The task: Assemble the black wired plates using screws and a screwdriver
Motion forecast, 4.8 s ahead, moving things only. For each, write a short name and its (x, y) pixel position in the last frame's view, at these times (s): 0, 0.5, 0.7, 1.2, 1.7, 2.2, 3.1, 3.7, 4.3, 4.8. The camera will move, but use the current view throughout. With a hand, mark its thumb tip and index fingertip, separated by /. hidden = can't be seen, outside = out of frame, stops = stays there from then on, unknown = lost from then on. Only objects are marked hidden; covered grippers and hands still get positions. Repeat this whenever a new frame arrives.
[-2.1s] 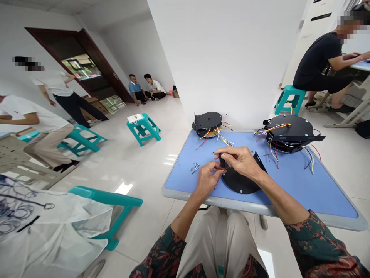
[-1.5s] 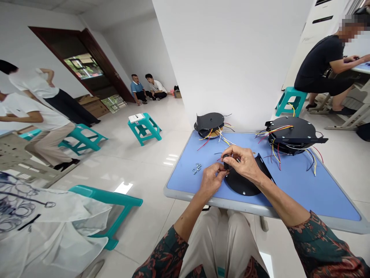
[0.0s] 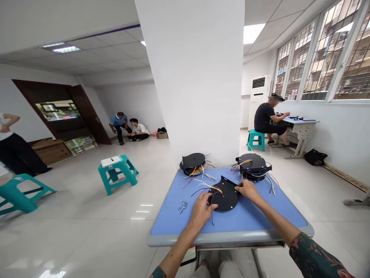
black plate assembly with wires: (224, 195) (224, 189) (225, 180) (227, 170) stops
black-handled screwdriver: (241, 185) (246, 191) (245, 191) (252, 198) (251, 197) (250, 196) (249, 200) (249, 197) stops
black cover plate with bracket: (193, 160) (193, 160) (193, 160) (193, 160) (193, 160) (191, 159) (190, 156) (172, 161) (164, 196) (174, 197)
left hand: (214, 205)/(213, 196) (218, 202)/(217, 193) (222, 191)/(219, 187) (230, 181)/(227, 181) (228, 182)/(228, 180) (205, 165)/(204, 164) (184, 159)/(182, 160) (165, 172)/(169, 170) (152, 206)/(158, 202) (154, 207)/(161, 204)
right hand: (237, 188)/(238, 189) (240, 190)/(240, 188) (240, 191)/(238, 188) (238, 191)/(237, 191) (238, 190)/(237, 191) (237, 190)/(236, 192) (235, 192)/(236, 195) (241, 195)/(237, 196) (199, 164)/(197, 162) (191, 162)/(194, 158)

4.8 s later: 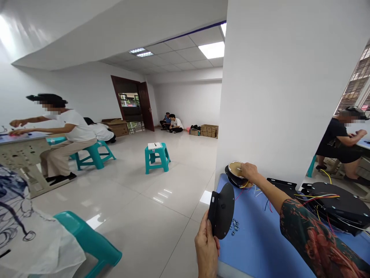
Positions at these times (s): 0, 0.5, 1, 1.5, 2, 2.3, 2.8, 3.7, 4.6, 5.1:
black cover plate with bracket: (222, 210) (220, 212) (235, 222) (303, 249) (329, 258) (335, 264) outside hidden hidden hidden
gold disc with wires: (238, 169) (245, 161) (286, 229) (290, 248) (291, 256) (296, 262) (310, 273) (310, 272) (304, 275) (306, 276)
left hand: (209, 218)/(206, 211) (208, 217)/(206, 210) (210, 219)/(209, 209) (241, 226)/(239, 215) (249, 228)/(248, 213) (250, 229)/(249, 215) (267, 233)/(264, 223) (301, 259)/(306, 262) (300, 255)/(306, 266) (302, 258)/(305, 264)
right hand: (238, 172)/(240, 168) (254, 159)/(252, 162) (303, 227)/(301, 234) (312, 252)/(307, 257) (313, 262)/(309, 268) outside outside outside/(342, 253) (319, 248)/(313, 261) (335, 235)/(325, 245)

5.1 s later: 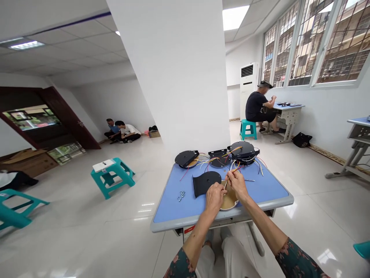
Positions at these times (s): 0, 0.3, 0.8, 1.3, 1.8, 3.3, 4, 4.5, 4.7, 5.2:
black cover plate with bracket: (206, 182) (206, 182) (206, 182) (206, 182) (206, 182) (206, 182) (206, 182) (210, 183) (192, 167) (198, 181)
left hand: (223, 190)/(225, 193) (223, 191)/(225, 193) (225, 169)/(227, 168) (223, 165)/(222, 167) (224, 168)/(223, 164) (223, 171)/(222, 172) (198, 169)/(196, 167) (195, 185)/(196, 182) (192, 179)/(195, 179) (203, 188)/(205, 189)
right hand: (228, 169)/(228, 177) (228, 165)/(229, 172) (223, 170)/(226, 177) (222, 175)/(220, 177) (221, 175)/(221, 182) (221, 175)/(221, 182) (229, 172)/(227, 180) (229, 175)/(229, 184) (226, 176)/(227, 185) (207, 182)/(213, 190)

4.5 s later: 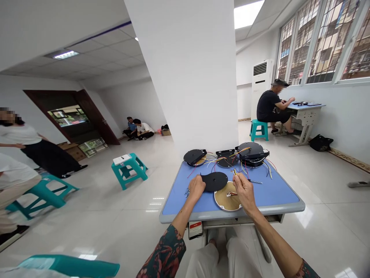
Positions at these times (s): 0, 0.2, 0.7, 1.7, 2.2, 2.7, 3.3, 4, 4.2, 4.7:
black cover plate with bracket: (214, 181) (197, 165) (201, 179) (202, 183) (202, 183) (203, 183) (201, 183) (202, 184) (203, 184) (207, 184)
left hand: (201, 183)/(203, 181) (199, 177)/(201, 178) (209, 186)/(211, 188) (207, 191)/(207, 193) (209, 193)/(208, 196) (211, 194)/(209, 199) (211, 196)/(213, 198) stops
right hand: (235, 176)/(234, 184) (232, 176)/(233, 185) (212, 181)/(218, 189) (215, 186)/(221, 192) (216, 188)/(222, 192) (215, 188)/(221, 193) (214, 189)/(218, 194) (213, 186)/(218, 193) (214, 186)/(219, 192) (216, 185)/(219, 192)

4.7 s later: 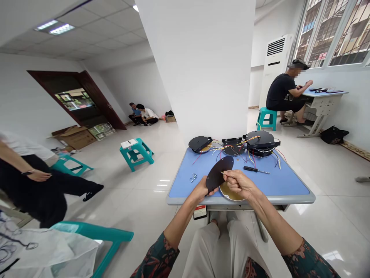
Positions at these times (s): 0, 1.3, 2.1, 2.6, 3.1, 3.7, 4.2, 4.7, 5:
black cover plate with bracket: (219, 173) (219, 174) (221, 177) (225, 176) (224, 175) (223, 174) (227, 176) (228, 178) (219, 173)
gold disc with wires: (232, 190) (238, 184) (236, 185) (237, 186) (235, 186) (232, 187) (235, 186) (234, 187) (230, 186)
left hand: (219, 182)/(219, 186) (220, 181)/(219, 187) (219, 185)/(221, 189) (216, 181)/(220, 179) unknown
right hand: (223, 173)/(226, 180) (224, 176)/(222, 181) (225, 177)/(225, 183) (227, 176)/(226, 183) (228, 179)/(226, 185) (229, 179)/(226, 181) (232, 181)/(230, 187) (232, 182)/(228, 184) (231, 183)/(228, 180)

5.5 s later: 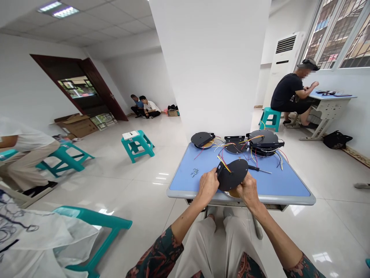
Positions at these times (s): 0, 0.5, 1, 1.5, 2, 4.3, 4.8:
left hand: (216, 175)/(218, 170) (217, 168)/(219, 164) (217, 170)/(219, 168) (215, 175)/(218, 166) (216, 174)/(218, 165) (218, 180)/(218, 179) (216, 179)/(219, 184)
right hand: (239, 180)/(236, 184) (242, 159)/(242, 162) (233, 161)/(236, 164) (232, 169)/(233, 169) (233, 172)/(234, 178) unknown

